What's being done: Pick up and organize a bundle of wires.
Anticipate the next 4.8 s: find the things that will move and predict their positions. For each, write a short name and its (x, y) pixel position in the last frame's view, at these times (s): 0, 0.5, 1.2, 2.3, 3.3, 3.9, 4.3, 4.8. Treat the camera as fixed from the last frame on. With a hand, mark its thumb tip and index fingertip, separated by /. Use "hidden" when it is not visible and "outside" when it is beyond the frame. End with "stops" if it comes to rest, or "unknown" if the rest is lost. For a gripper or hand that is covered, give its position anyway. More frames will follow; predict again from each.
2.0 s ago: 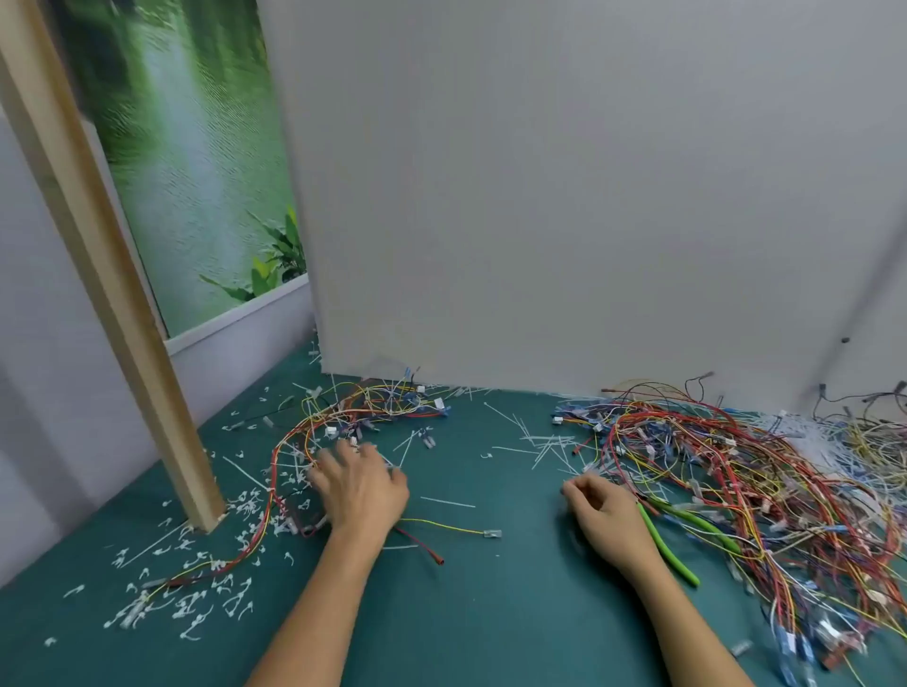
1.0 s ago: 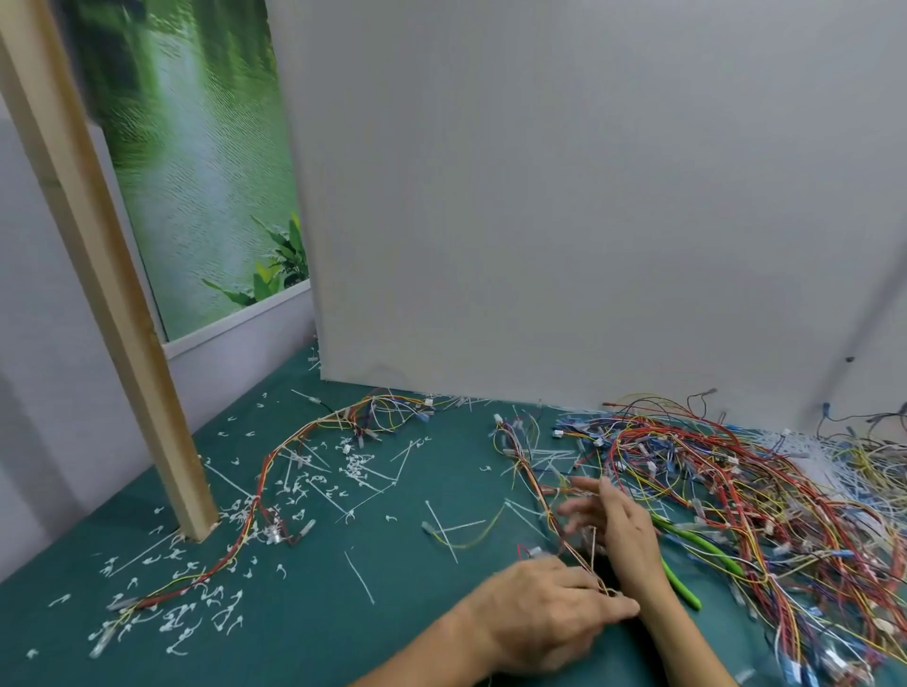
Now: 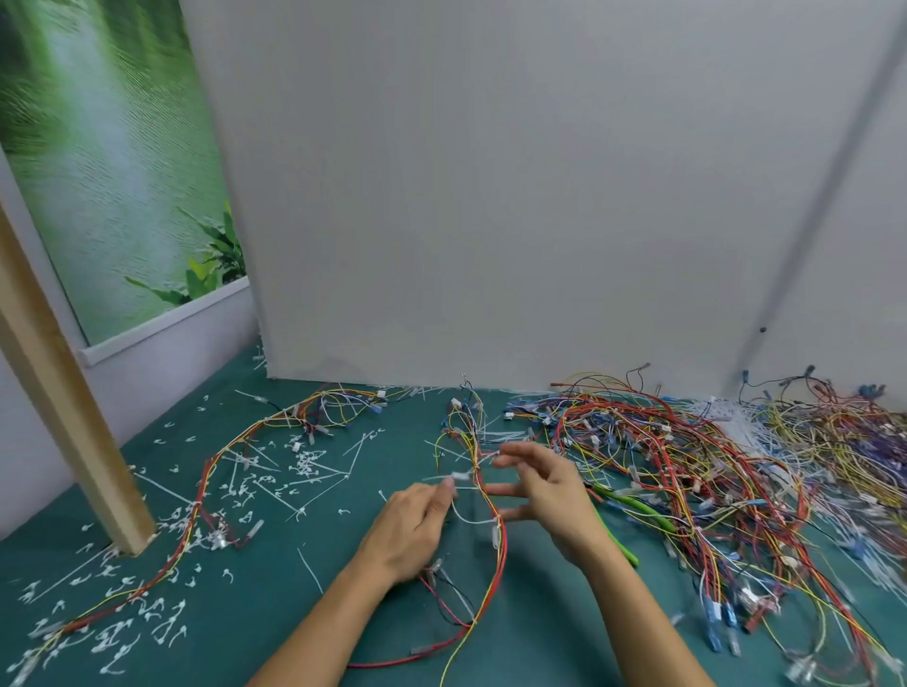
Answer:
multicolored wire bundle with zip ties: (497, 524) (500, 506) (484, 441) (492, 428) (489, 484) (493, 494) (482, 496) (470, 452)
left hand: (448, 480)/(457, 509) (495, 541)/(493, 472) (409, 344)/(438, 358) (466, 370)/(480, 377) (483, 391)/(473, 420) (488, 397)/(480, 412) (480, 395)/(467, 407) (439, 348)/(441, 358)
right hand: (522, 467)/(500, 454) (466, 445)/(467, 452) (463, 435)/(444, 407) (491, 386)/(485, 367) (495, 402)/(498, 408) (505, 396)/(511, 404) (496, 397)/(504, 404) (475, 421)/(481, 415)

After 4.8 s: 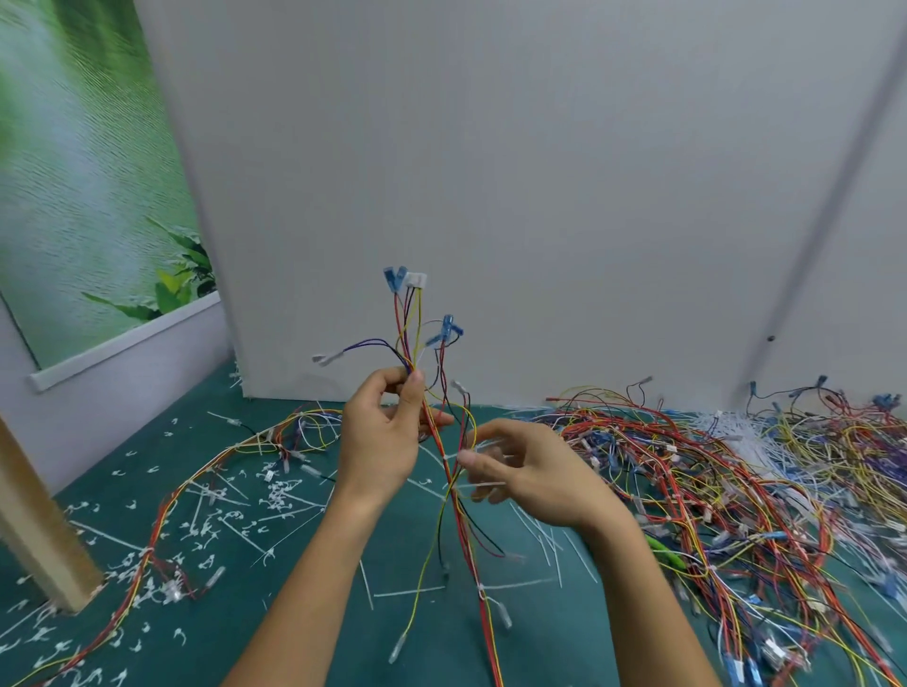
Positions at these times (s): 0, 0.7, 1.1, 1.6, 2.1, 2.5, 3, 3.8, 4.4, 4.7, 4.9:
multicolored wire bundle with zip ties: (453, 489) (493, 503) (484, 504) (479, 509) (478, 506) (483, 510) (512, 505) (494, 510) (514, 513) (511, 502) (515, 491)
left hand: (418, 371)/(421, 381) (484, 427)/(485, 443) (479, 420)/(492, 432) (479, 424)/(473, 424) (459, 414)/(455, 426) (444, 436)/(462, 404) (455, 433)/(456, 452) (478, 426)/(468, 459) (466, 433)/(470, 444) (455, 415)/(474, 431) (453, 406)/(486, 421)
right hand: (458, 454)/(467, 445) (508, 412)/(497, 418) (486, 421)/(487, 424) (486, 421)/(481, 421) (485, 413)/(480, 411) (497, 412)/(490, 408) (513, 412)/(515, 386) (465, 455)/(481, 464) (489, 441)/(498, 449) (493, 430)/(486, 423) (516, 442)/(507, 435)

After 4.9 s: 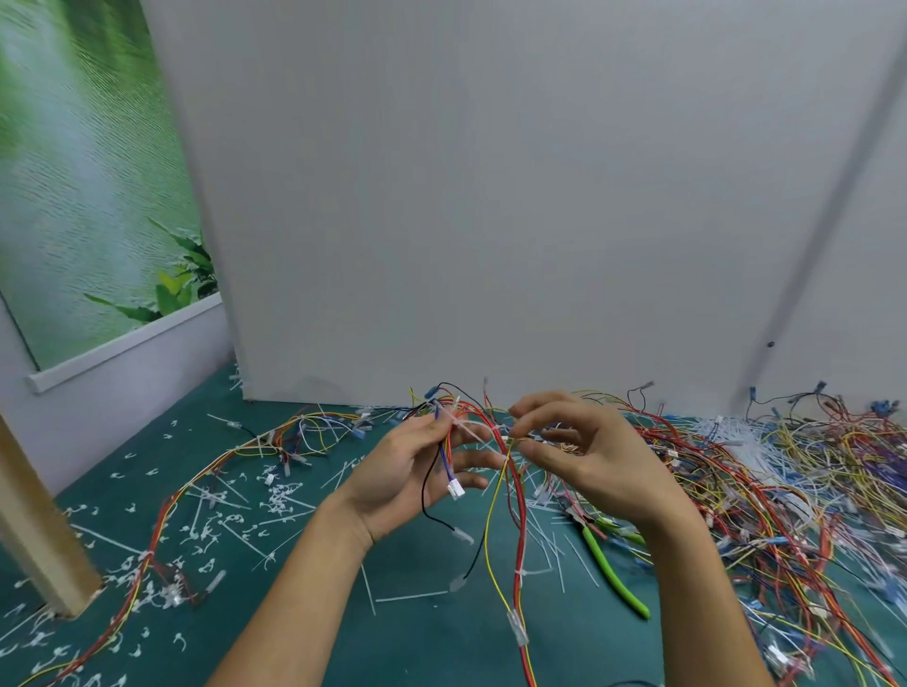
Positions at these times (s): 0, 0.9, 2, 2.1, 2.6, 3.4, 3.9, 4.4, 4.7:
multicolored wire bundle with zip ties: (520, 496) (507, 491) (491, 476) (492, 475) (508, 472) (500, 484) (492, 494) (459, 489) (445, 488)
left hand: (457, 410)/(490, 425) (495, 423)/(498, 414) (470, 404)/(464, 426) (464, 402)/(467, 427) (470, 436)/(474, 428) (495, 432)/(488, 425) (489, 429)/(477, 429) (441, 396)/(440, 395) (420, 393)/(413, 398)
right hand: (520, 447)/(511, 440) (509, 402)/(496, 410) (488, 427)/(490, 426) (480, 430)/(487, 426) (496, 423)/(513, 415) (492, 434)/(508, 427) (497, 428)/(526, 424) (501, 423)/(510, 419) (465, 464)/(468, 485)

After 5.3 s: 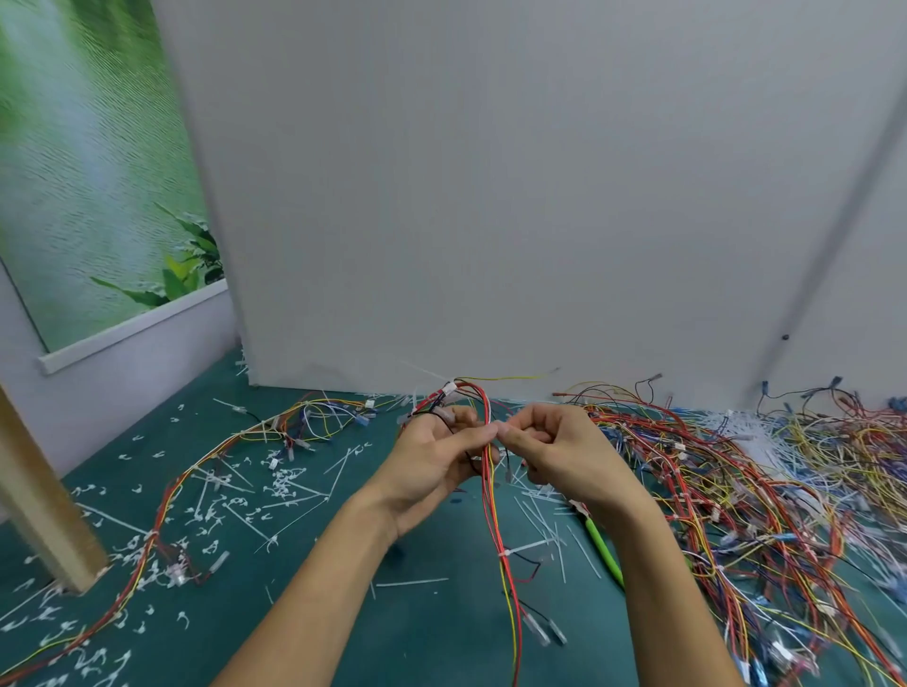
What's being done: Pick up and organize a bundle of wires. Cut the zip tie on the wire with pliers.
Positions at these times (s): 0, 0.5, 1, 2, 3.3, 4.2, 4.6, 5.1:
multicolored wire bundle with zip ties: (489, 460) (479, 451) (437, 422) (474, 420) (489, 424) (478, 449) stops
green-handled cutting pliers: (599, 540) (599, 540) (599, 540) (599, 540) (599, 540) (599, 540) (621, 529) (600, 484)
left hand: (496, 433)/(478, 428) (493, 426)/(463, 418) (436, 385)/(406, 399) (496, 422)/(492, 386) (428, 399)/(443, 442) (429, 407)/(443, 447) (434, 411)/(448, 450) (435, 413)/(447, 452)
right hand: (493, 425)/(501, 445) (497, 417)/(511, 439) (476, 458)/(487, 478) (498, 413)/(510, 438) (521, 425)/(517, 402) (575, 512)/(569, 494) (580, 499)/(580, 492) (581, 419)/(584, 417)

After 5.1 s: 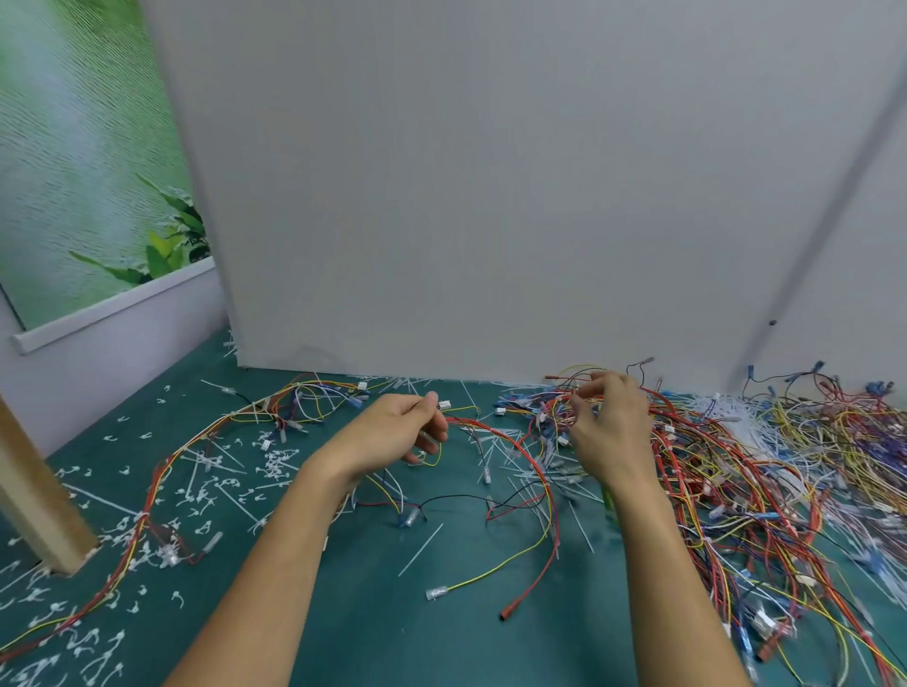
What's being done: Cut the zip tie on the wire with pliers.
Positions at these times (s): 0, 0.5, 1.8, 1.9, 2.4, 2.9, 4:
multicolored wire bundle with zip ties: (475, 426) (473, 436) (438, 429) (436, 429) (444, 409) (473, 354) (460, 387)
green-handled cutting pliers: (602, 460) (495, 418) (536, 413) (538, 412) (496, 423) (531, 388) (522, 390)
left hand: (432, 393)/(444, 432) (474, 388)/(471, 395) (377, 459)/(375, 466) (375, 456)/(372, 468) (404, 401)/(410, 404) (415, 374)/(405, 364) (455, 401)/(456, 425)
right hand: (576, 400)/(579, 398) (531, 363)/(527, 365) (527, 361)/(527, 389) (527, 363)/(530, 390) (458, 408)/(441, 410) (493, 375)/(473, 354) (489, 389)/(472, 372)

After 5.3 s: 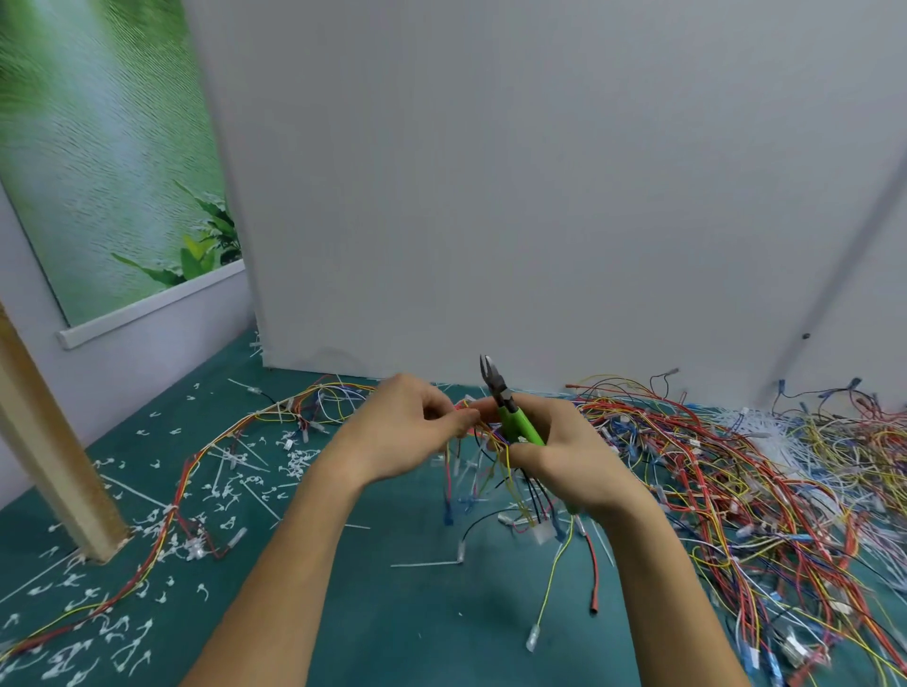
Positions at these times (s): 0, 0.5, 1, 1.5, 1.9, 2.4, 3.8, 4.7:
multicolored wire bundle with zip ties: (489, 446) (510, 477) (444, 483) (486, 480) (499, 481) (506, 486) (499, 478) (497, 447)
green-handled cutting pliers: (514, 418) (520, 432) (599, 373) (546, 395) (547, 398) (554, 403) (625, 386) (531, 430)
left hand: (481, 411)/(461, 443) (505, 463)/(509, 444) (435, 385)/(418, 402) (481, 376)/(488, 385) (493, 381)/(497, 399) (507, 387)/(505, 398) (485, 375)/(493, 377) (461, 341)/(457, 346)
right hand: (509, 454)/(469, 413) (516, 472)/(482, 440) (569, 375)/(561, 357) (501, 385)/(504, 386) (510, 378)/(508, 387) (519, 382)/(520, 394) (593, 358)/(589, 368) (518, 465)/(504, 434)

